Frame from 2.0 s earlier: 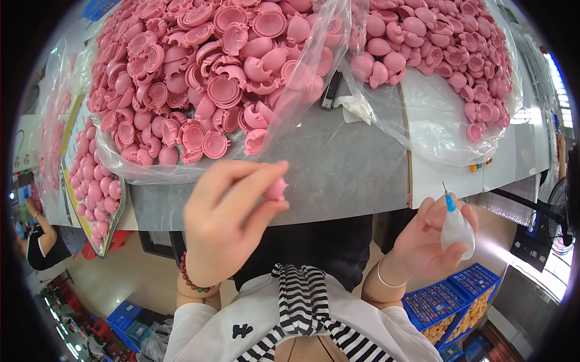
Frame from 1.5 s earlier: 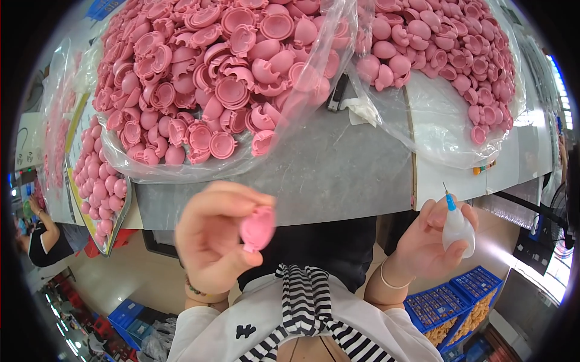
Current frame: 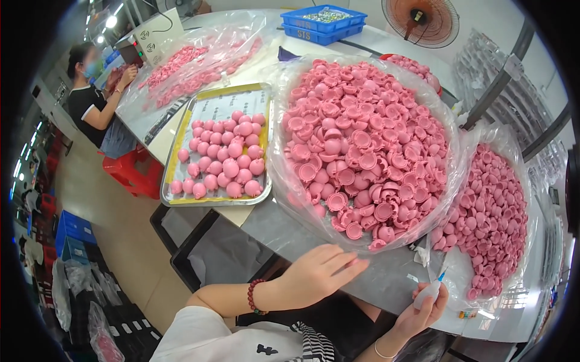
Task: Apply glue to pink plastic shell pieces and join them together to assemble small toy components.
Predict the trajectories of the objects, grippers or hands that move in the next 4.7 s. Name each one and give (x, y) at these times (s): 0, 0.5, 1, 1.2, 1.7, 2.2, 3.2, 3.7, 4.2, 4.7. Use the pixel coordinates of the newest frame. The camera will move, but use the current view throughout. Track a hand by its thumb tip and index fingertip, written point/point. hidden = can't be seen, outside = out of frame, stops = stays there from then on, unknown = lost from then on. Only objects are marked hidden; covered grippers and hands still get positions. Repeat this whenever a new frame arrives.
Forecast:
white glue bottle with blue nozzle: (428, 293) (422, 293) (423, 295) (425, 297) (421, 289) (414, 288) (427, 282) (417, 282) (413, 285) (413, 290)
pink rimmed half shell: (352, 262) (343, 267) (371, 278) (375, 279) (350, 261) (344, 297) (309, 317) (292, 326) (319, 315) (334, 274)
left hand: (343, 277)/(363, 262) (340, 278)/(351, 257) (360, 284)/(375, 251) (362, 285)/(380, 256) (351, 261)/(354, 234) (351, 295)/(348, 301) (310, 345)/(311, 345) (300, 332)/(298, 327) (324, 329)/(324, 314) (342, 274)/(355, 275)
right hand: (433, 296)/(438, 281) (424, 295)/(429, 283) (425, 297)/(429, 283) (425, 299)/(430, 285) (413, 291)/(428, 278) (407, 289)/(423, 279) (430, 282)/(441, 269) (415, 283)/(428, 274) (409, 286)/(423, 276) (408, 292)/(422, 280)

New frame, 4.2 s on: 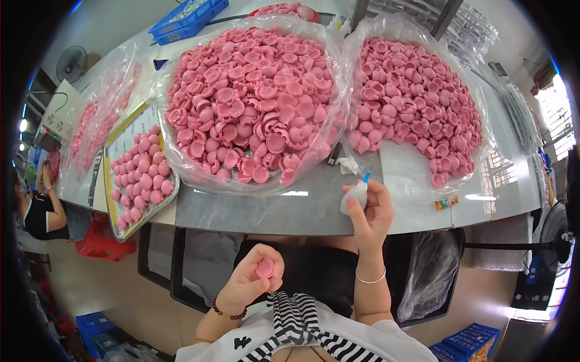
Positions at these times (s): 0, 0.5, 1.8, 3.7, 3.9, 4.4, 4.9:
pink rimmed half shell: (265, 268) (244, 222) hidden hidden hidden hidden hidden
left hand: (275, 279)/(272, 265) (252, 217)/(268, 213) (241, 62)/(240, 56) (240, 65)/(253, 73) (231, 62)/(255, 61) (281, 194)/(296, 174) (259, 174)/(267, 158)

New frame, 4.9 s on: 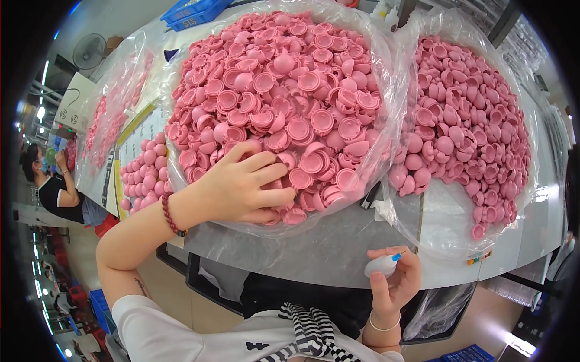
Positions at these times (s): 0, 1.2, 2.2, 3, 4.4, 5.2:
handful of pink shells: (265, 176) (259, 152) hidden (263, 60) (250, 75) (248, 56)
left hand: (276, 210)/(286, 196) (238, 167)/(259, 158) (276, 196)/(286, 147) (258, 64)/(269, 35) (239, 75)/(252, 54) (271, 54)/(271, 38)

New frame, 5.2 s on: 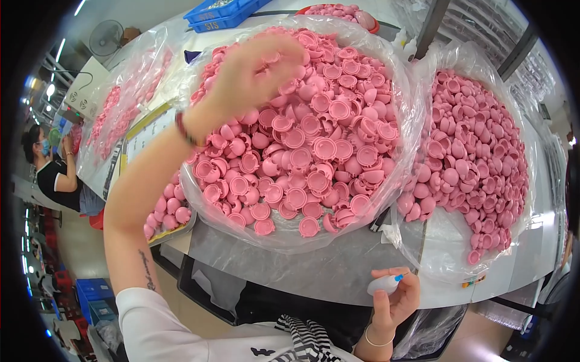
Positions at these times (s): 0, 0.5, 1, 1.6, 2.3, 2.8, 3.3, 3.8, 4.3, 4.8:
white glue bottle with blue nozzle: (383, 285) (383, 285) (382, 286) (382, 285) (396, 290) (390, 300) (407, 311) (389, 330) (381, 330) (387, 323)
pink rimmed half shell: hidden hidden hidden hidden (265, 222) (327, 292) (342, 293) stops
handful of pink shells: (276, 72) (317, 137) (304, 43) (309, 170) hidden hidden hidden hidden hidden hidden
left hand: (300, 74)/(301, 57) (315, 143)/(324, 131) (315, 54)/(317, 34) (299, 209)/(320, 188) (272, 234)/(287, 209) (324, 288)/(346, 293) (336, 304)/(354, 281) (327, 308)/(340, 276) (331, 313)/(339, 281) (331, 311)/(342, 283)
right hand: (379, 289)/(394, 270) (380, 287)/(392, 270) (379, 289)/(392, 272) (377, 288)/(392, 271) (394, 293)/(410, 267) (400, 312)/(408, 279) (415, 324)/(423, 296) outside/(391, 316) outside/(377, 314) outside/(389, 310)

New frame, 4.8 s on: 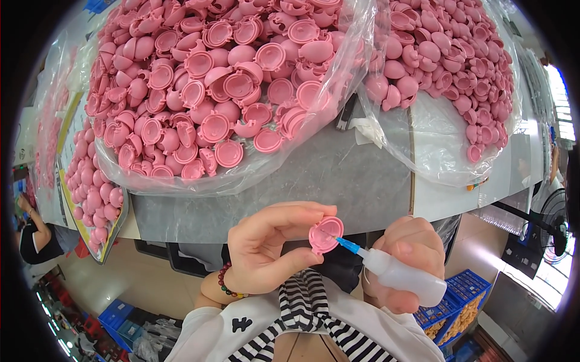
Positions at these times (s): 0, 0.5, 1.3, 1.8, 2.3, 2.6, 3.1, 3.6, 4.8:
white glue bottle with blue nozzle: (404, 276) (405, 271) (500, 186) (500, 186) (500, 186) (500, 186) (500, 186) (500, 186) (419, 216)
pink rimmed half shell: (326, 234) (318, 223) (323, 227) (326, 231) (331, 230) (337, 232) (331, 218) (283, 235) hidden
pink domed half shell: (474, 153) (474, 153) (474, 153) (446, 170) (360, 202) (345, 233) (334, 216) (283, 235) hidden
left hand: (316, 257)/(318, 215) (314, 237)/(309, 215) (325, 257)/(314, 209) (312, 253)/(319, 200) (319, 253)/(324, 205) (330, 248)/(337, 211) (337, 240)/(328, 192) (232, 239)/(310, 215) (144, 170)/(129, 160)
right hand: (398, 331)/(397, 245) (403, 318)/(402, 241) (503, 196)/(521, 204) (452, 177)/(457, 161) (364, 211)/(372, 188) (347, 236)/(351, 216) (358, 238)/(367, 229) (498, 186)/(509, 190) (407, 223)/(418, 197)

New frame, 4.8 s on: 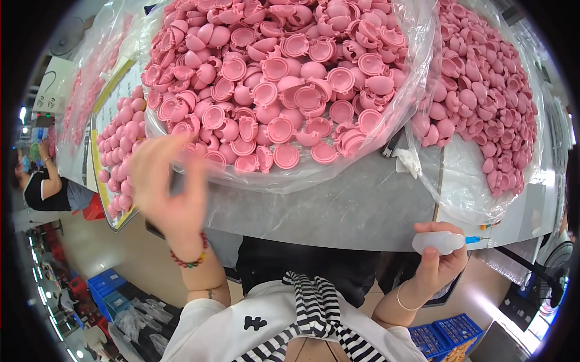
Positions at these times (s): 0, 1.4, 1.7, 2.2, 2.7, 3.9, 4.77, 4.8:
white glue bottle with blue nozzle: (440, 242) (454, 252) (440, 286) (424, 291) (427, 288) (512, 226) (509, 221) (509, 221)
pink rimmed half shell: hidden (352, 234) (367, 247) (365, 246) (364, 247) (360, 256) (356, 244) (357, 245)
left hand: (198, 150)/(187, 136) (361, 255)/(370, 210) (349, 269)/(366, 220) (348, 267)/(361, 224) (347, 268)/(360, 227) (335, 261)/(366, 227) (341, 260)/(352, 214) (340, 256)/(352, 213)
right hand: (428, 247)/(439, 227) (450, 278)/(456, 234) (422, 338)/(430, 270) (405, 337)/(411, 270) (408, 339)/(418, 264) (508, 226)/(518, 227) (493, 184)/(501, 178) (494, 187)/(502, 183)

